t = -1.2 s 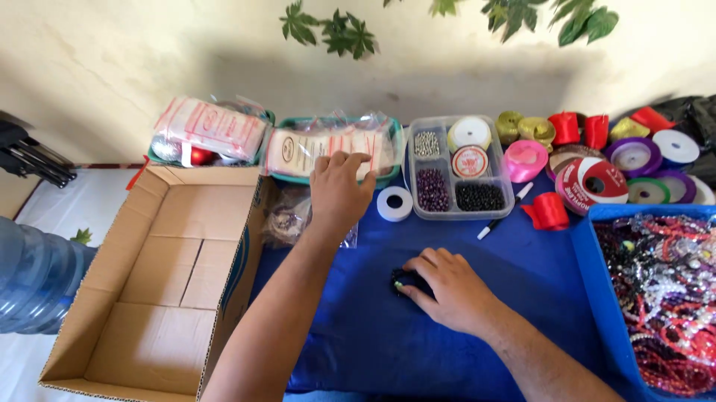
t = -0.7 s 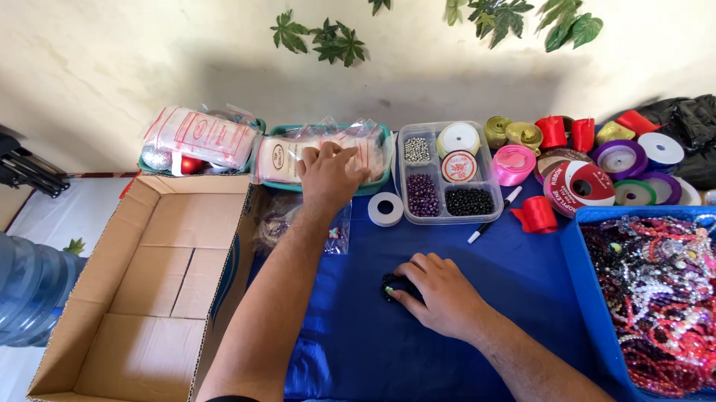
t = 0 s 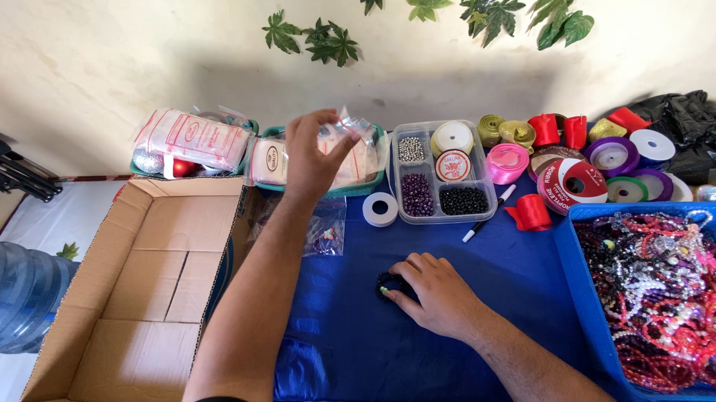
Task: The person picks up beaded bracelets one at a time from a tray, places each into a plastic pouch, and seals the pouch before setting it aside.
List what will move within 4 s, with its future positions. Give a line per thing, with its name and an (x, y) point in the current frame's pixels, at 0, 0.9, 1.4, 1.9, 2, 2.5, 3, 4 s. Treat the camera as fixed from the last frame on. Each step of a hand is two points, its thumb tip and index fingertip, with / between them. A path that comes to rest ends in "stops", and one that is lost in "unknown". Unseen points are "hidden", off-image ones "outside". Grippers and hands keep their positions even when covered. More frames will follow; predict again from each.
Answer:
small clear zip pouch: (348, 132) (385, 291) (382, 296) (378, 284) (378, 283) (375, 267) (375, 273) (389, 283)
black beaded bracelet with green charm: (390, 286) (390, 286) (390, 286) (390, 286) (390, 286) (390, 286) (414, 263) (397, 268)
left hand: (357, 143)/(338, 124) (389, 271)/(391, 248) (392, 271)/(399, 265) (389, 264)/(389, 251) (387, 265)/(389, 251) (383, 255)/(381, 244) (385, 261)/(380, 245) (393, 270)/(399, 252)
right hand: (389, 298)/(396, 276) (402, 264)/(407, 270) (403, 263)/(415, 267) (412, 258)/(414, 255) (411, 259)/(412, 256) (408, 269)/(413, 259) (414, 263)/(416, 256) (416, 258)/(413, 254)

